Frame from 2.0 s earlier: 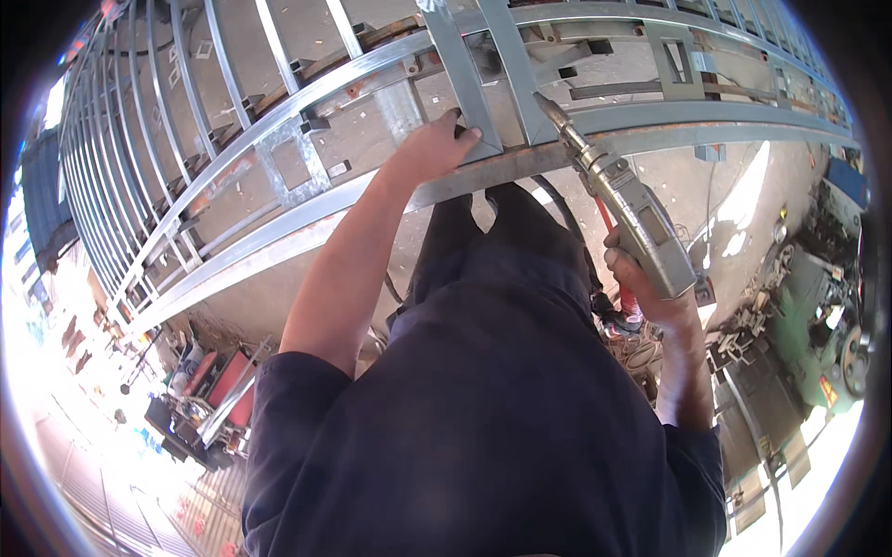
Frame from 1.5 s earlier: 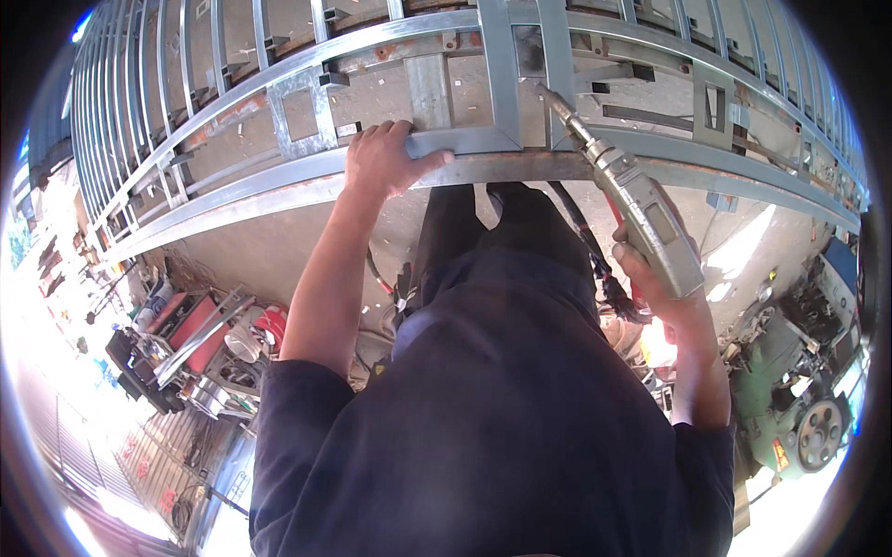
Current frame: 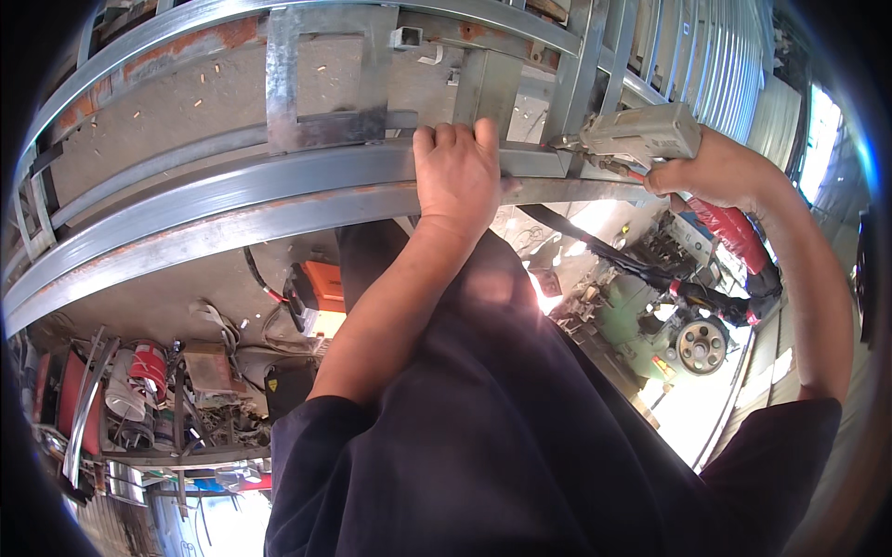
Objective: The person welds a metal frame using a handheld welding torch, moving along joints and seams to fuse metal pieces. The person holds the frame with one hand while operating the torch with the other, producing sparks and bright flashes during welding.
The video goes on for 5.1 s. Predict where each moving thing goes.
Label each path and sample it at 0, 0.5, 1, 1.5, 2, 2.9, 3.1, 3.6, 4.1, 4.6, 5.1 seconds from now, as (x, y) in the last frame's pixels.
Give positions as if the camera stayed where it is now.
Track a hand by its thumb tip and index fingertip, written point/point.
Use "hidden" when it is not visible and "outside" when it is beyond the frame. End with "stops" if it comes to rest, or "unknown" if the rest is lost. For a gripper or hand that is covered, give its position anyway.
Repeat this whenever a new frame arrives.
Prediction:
silver handheld welding torch: (641, 134) (622, 118) (612, 109) (610, 106) (614, 106) (624, 111) (628, 111) (641, 129) (657, 216) (599, 229) (601, 219)
left hand: (504, 182)/(477, 139) (514, 182)/(486, 142) (518, 183)/(489, 141) (504, 164)/(491, 140) (506, 162)/(492, 138) (502, 163)/(490, 139) (502, 163)/(490, 140) (505, 175)/(485, 141) (498, 183)/(465, 139) (539, 220)/(524, 185) (572, 230)/(550, 181)
right hand: (652, 181)/(640, 162) (634, 165)/(631, 156) (627, 157)/(629, 153) (626, 154)/(629, 151) (631, 156)/(635, 156) (638, 160)/(640, 161) (640, 159)/(644, 159) (654, 177)/(645, 159) (647, 259)/(649, 202) (596, 261)/(596, 211) (595, 248)/(598, 197)

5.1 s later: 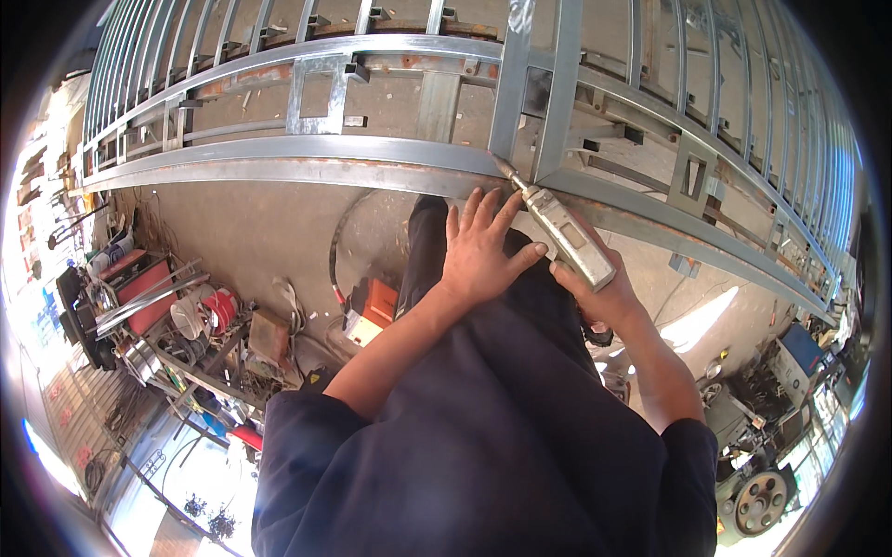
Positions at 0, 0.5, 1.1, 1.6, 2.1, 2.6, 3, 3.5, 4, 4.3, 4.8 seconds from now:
silver handheld welding torch: (566, 234) (567, 227) (569, 227) (564, 231) (548, 245) (546, 246) (546, 249) (548, 253) (550, 258) stops
left hand: (540, 250)/(511, 190) (545, 252)/(517, 188) (547, 254)/(518, 190) (544, 255)/(517, 191) (534, 253)/(513, 197) (531, 256)/(513, 200) (530, 257)/(513, 202) (530, 258)/(514, 207) (529, 261)/(515, 213) stops
right hand: (557, 269)/(564, 208) (560, 262)/(566, 199) (559, 261)/(566, 199) (555, 265)/(563, 201) (544, 274)/(555, 209) (541, 277)/(553, 210) (540, 281)/(554, 213) (545, 281)/(555, 219) (546, 283)/(558, 225) (544, 286)/(558, 227) (546, 289)/(559, 233)

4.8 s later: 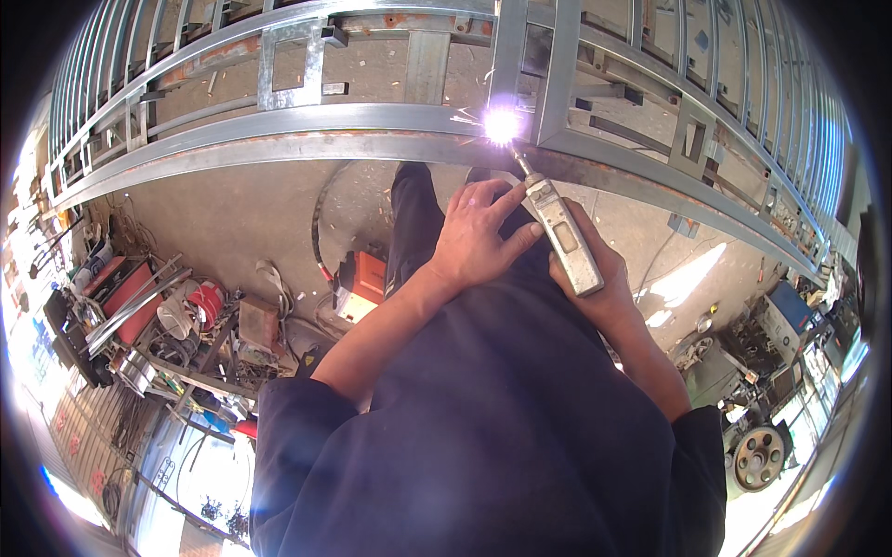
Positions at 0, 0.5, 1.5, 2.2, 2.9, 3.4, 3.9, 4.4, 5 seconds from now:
right hand: (556, 257)/(568, 198) (556, 262)/(567, 203) (560, 273)/(572, 213) (560, 275)/(572, 216) (555, 270)/(571, 206) (557, 267)/(569, 205) (559, 268)/(571, 208) (559, 273)/(571, 212) (556, 266)/(570, 205)

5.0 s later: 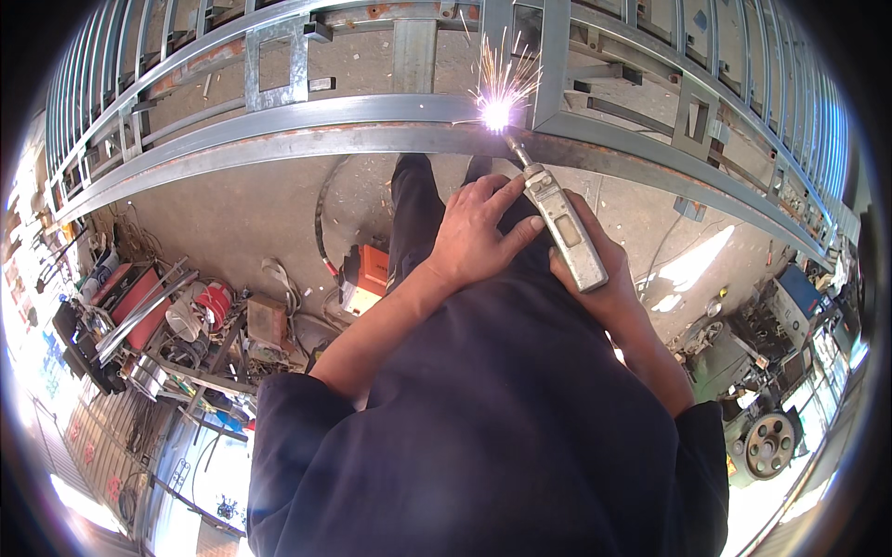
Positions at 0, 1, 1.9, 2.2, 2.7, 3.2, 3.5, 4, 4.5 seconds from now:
silver handheld welding torch: (562, 223) (571, 228) (568, 224) (565, 221) (569, 225) (566, 220) (587, 209) (602, 175) (586, 145)
left hand: (537, 227)/(521, 175) (541, 231)/(527, 179) (538, 229)/(523, 179) (537, 227)/(521, 175) (534, 228)/(523, 175) (531, 219)/(520, 162) (512, 186)/(498, 160) (500, 9)/outside (511, 1)/outside
right hand: (557, 254)/(569, 190) (561, 260)/(574, 193) (558, 256)/(571, 189) (557, 254)/(566, 190) (558, 258)/(572, 190) (553, 252)/(573, 183) (568, 241)/(596, 177) (573, 199)/(610, 146) (557, 166)/(599, 116)

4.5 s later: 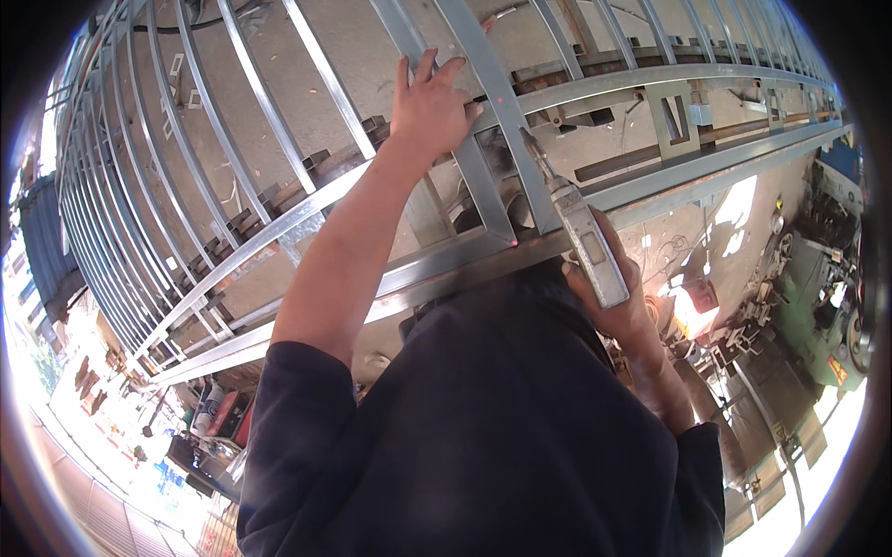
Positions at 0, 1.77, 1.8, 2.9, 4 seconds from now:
silver handheld welding torch: (587, 242) (555, 209) stops
left hand: (472, 108)/(463, 106) (476, 135)/(472, 112) (476, 135)/(472, 112) (479, 130)/(471, 111) (465, 241)/(459, 222)
right hand: (571, 271)/(590, 209) (540, 238)/(560, 179) stops

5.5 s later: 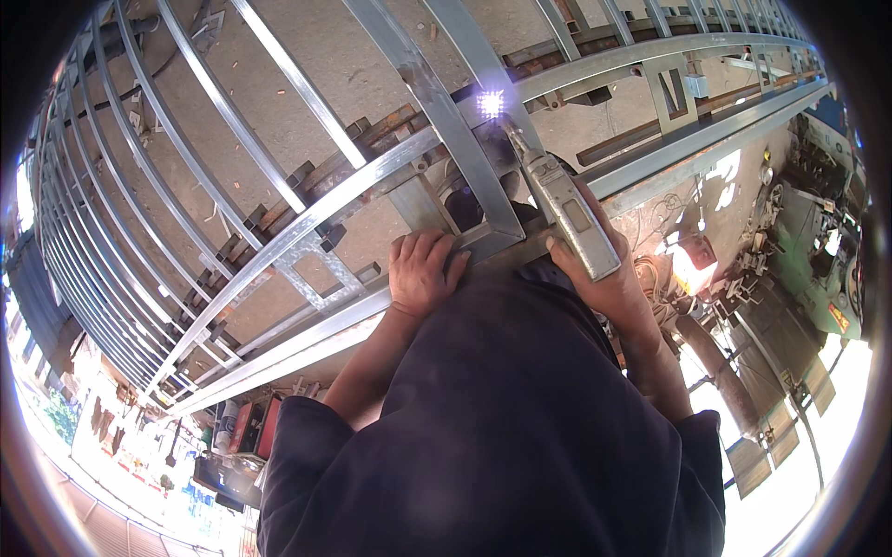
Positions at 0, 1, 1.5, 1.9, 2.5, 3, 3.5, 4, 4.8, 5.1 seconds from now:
silver handheld welding torch: (570, 213) (574, 219) (574, 220) (574, 221) (588, 232) (562, 207) (559, 205) (555, 208) (558, 213) (561, 214)
right hand: (554, 244)/(569, 180) (559, 248)/(576, 185) (558, 251)/(578, 186) (558, 253)/(576, 189) (565, 268)/(582, 204) (541, 246)/(551, 181) (535, 242)/(542, 179) (536, 242)/(545, 175) (542, 246)/(550, 181) (543, 247)/(551, 183)

